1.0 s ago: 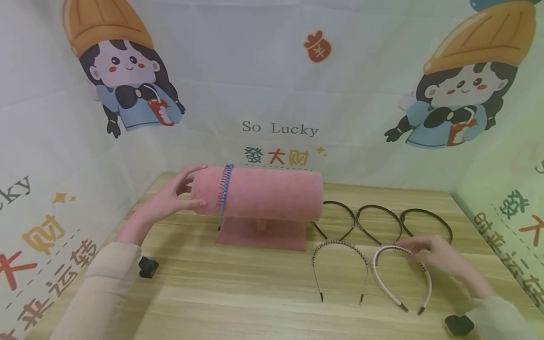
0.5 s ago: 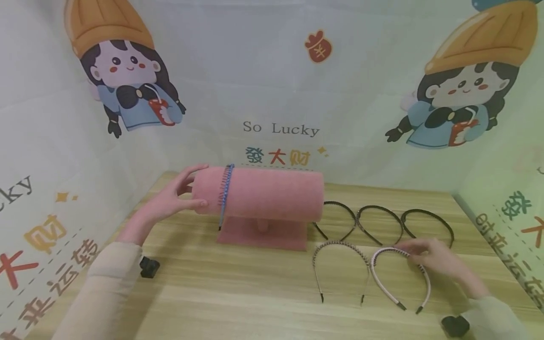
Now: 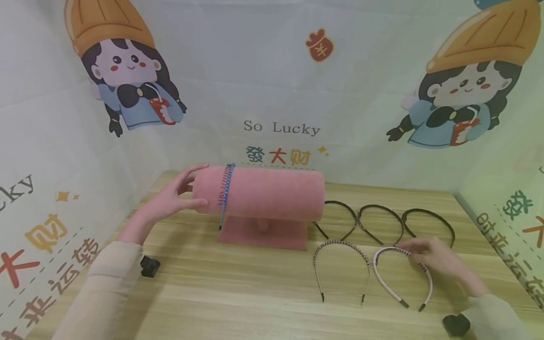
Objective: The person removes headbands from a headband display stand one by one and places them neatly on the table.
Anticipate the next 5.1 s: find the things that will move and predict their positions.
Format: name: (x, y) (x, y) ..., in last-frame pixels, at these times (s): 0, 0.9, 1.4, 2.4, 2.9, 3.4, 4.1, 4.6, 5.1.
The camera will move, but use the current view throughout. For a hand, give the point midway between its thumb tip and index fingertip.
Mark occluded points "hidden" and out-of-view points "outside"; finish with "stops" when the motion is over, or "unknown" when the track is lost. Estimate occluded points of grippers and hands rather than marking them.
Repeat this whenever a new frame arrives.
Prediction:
right hand: (386, 247) (386, 245) (386, 245) (389, 229) (377, 210) (362, 194) (322, 172) (288, 164) (260, 160)

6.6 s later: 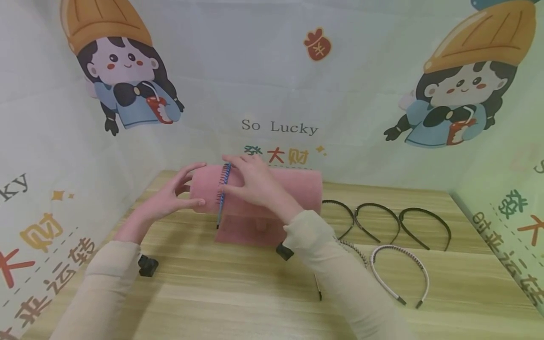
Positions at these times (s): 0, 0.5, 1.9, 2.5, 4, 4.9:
blue toothed headband: (224, 179) (225, 178) (236, 167) (251, 161) (271, 158) (282, 145)
right hand: (218, 172) (217, 176) (227, 174) (239, 169) (265, 169) (280, 162)

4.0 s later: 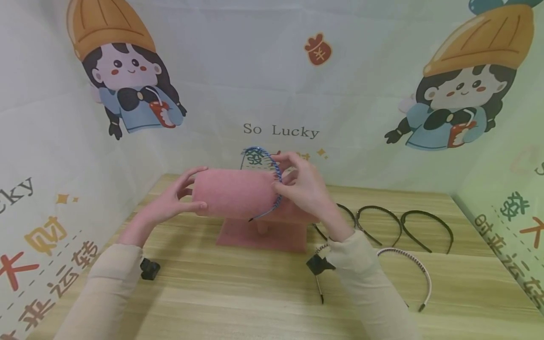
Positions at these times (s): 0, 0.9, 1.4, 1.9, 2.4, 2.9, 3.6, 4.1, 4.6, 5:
blue toothed headband: (272, 161) (283, 148) (285, 148) (286, 147) (289, 145) (293, 142) (300, 140) (311, 140) (331, 145) (340, 148)
right hand: (267, 172) (282, 165) (283, 165) (283, 164) (287, 161) (291, 160) (297, 158) (313, 157) (331, 159) (342, 162)

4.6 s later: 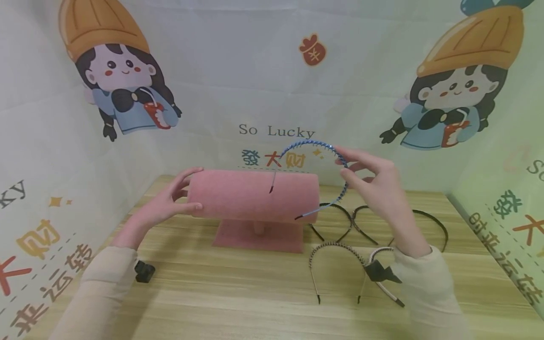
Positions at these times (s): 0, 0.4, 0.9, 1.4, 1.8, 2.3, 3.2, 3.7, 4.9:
blue toothed headband: (326, 145) (335, 148) (359, 157) (371, 170) (380, 177) (401, 186) (434, 201) (456, 218) (466, 250)
right hand: (326, 159) (337, 162) (360, 170) (370, 179) (379, 185) (399, 192) (433, 206) (451, 220) (462, 246)

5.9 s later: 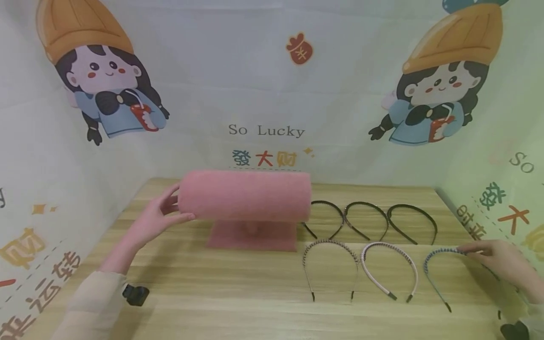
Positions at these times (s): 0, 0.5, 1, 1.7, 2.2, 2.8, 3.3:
right hand: (445, 246) (440, 247) (435, 249) (434, 247) (430, 244) stops

